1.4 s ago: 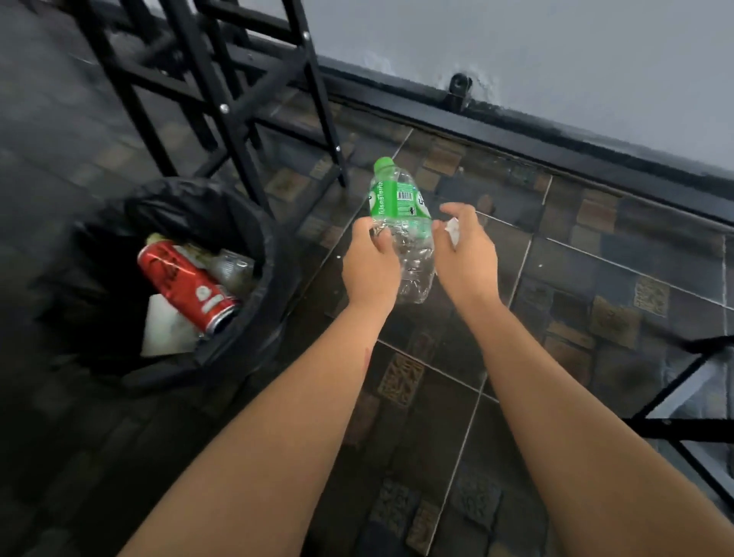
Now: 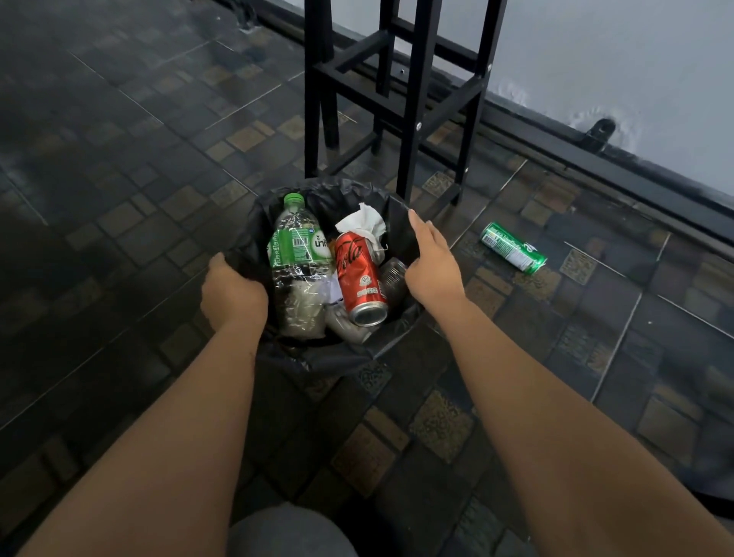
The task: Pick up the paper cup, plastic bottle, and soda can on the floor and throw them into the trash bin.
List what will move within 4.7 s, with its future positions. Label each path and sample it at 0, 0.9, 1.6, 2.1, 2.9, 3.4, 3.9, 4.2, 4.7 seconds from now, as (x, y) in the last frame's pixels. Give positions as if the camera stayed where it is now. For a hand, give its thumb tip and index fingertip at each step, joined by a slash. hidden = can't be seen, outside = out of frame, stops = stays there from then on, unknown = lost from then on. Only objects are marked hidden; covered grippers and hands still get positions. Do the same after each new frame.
black-lined trash bin: (330, 276) (589, 316) (694, 324) (683, 334) stops
clear plastic bottle with green label: (299, 264) (554, 298) (661, 303) stops
crumpled white paper: (364, 225) (640, 282) outside stops
green Sprite can: (513, 248) (513, 248) (513, 248) (513, 248) (513, 248) (504, 252) (547, 185) (722, 201) (657, 301)
left hand: (241, 282)/(221, 261) (536, 274)/(494, 248) (641, 280)/(615, 235) (623, 265)/(600, 237) (483, 242)/(475, 225) (467, 281)/(456, 259) (500, 261)/(488, 240) (597, 223)/(580, 206) (640, 250)/(635, 225)
right hand: (419, 265)/(415, 211) (718, 370)/(728, 307) outside outside (518, 252)/(547, 225) (509, 271)/(527, 258) (537, 202)/(571, 194) (705, 225)/outside outside

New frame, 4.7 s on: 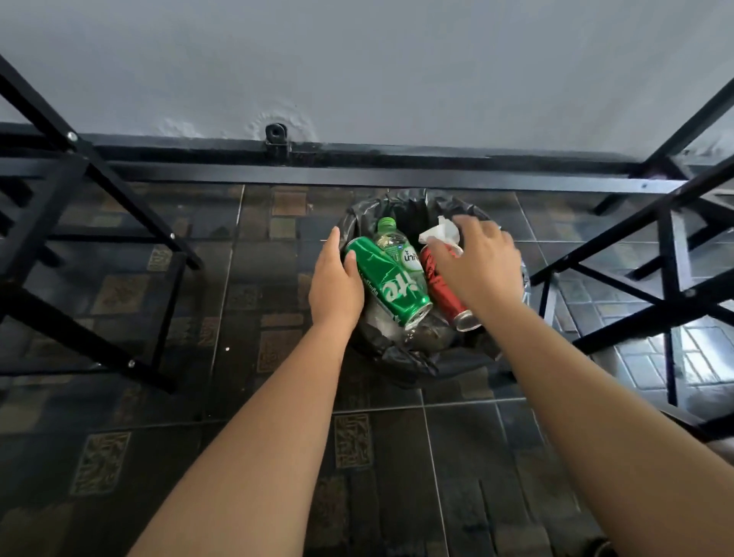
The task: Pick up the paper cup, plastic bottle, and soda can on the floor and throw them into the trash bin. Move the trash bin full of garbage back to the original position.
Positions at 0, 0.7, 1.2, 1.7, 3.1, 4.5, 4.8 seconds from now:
black-lined trash bin: (427, 287) (423, 284) (436, 280) outside hidden outside outside
clear plastic bottle with green label: (401, 258) (401, 267) (413, 255) outside hidden outside outside
crumpled white paper: (443, 233) (443, 234) (472, 219) outside hidden outside outside
green Sprite can: (389, 281) (382, 291) (382, 283) outside hidden outside outside
left hand: (348, 249)/(334, 226) (344, 251)/(328, 234) (337, 229)/(325, 209) outside unknown
right hand: (432, 236)/(458, 215) (510, 291)/(521, 246) (568, 302)/(572, 239) unknown

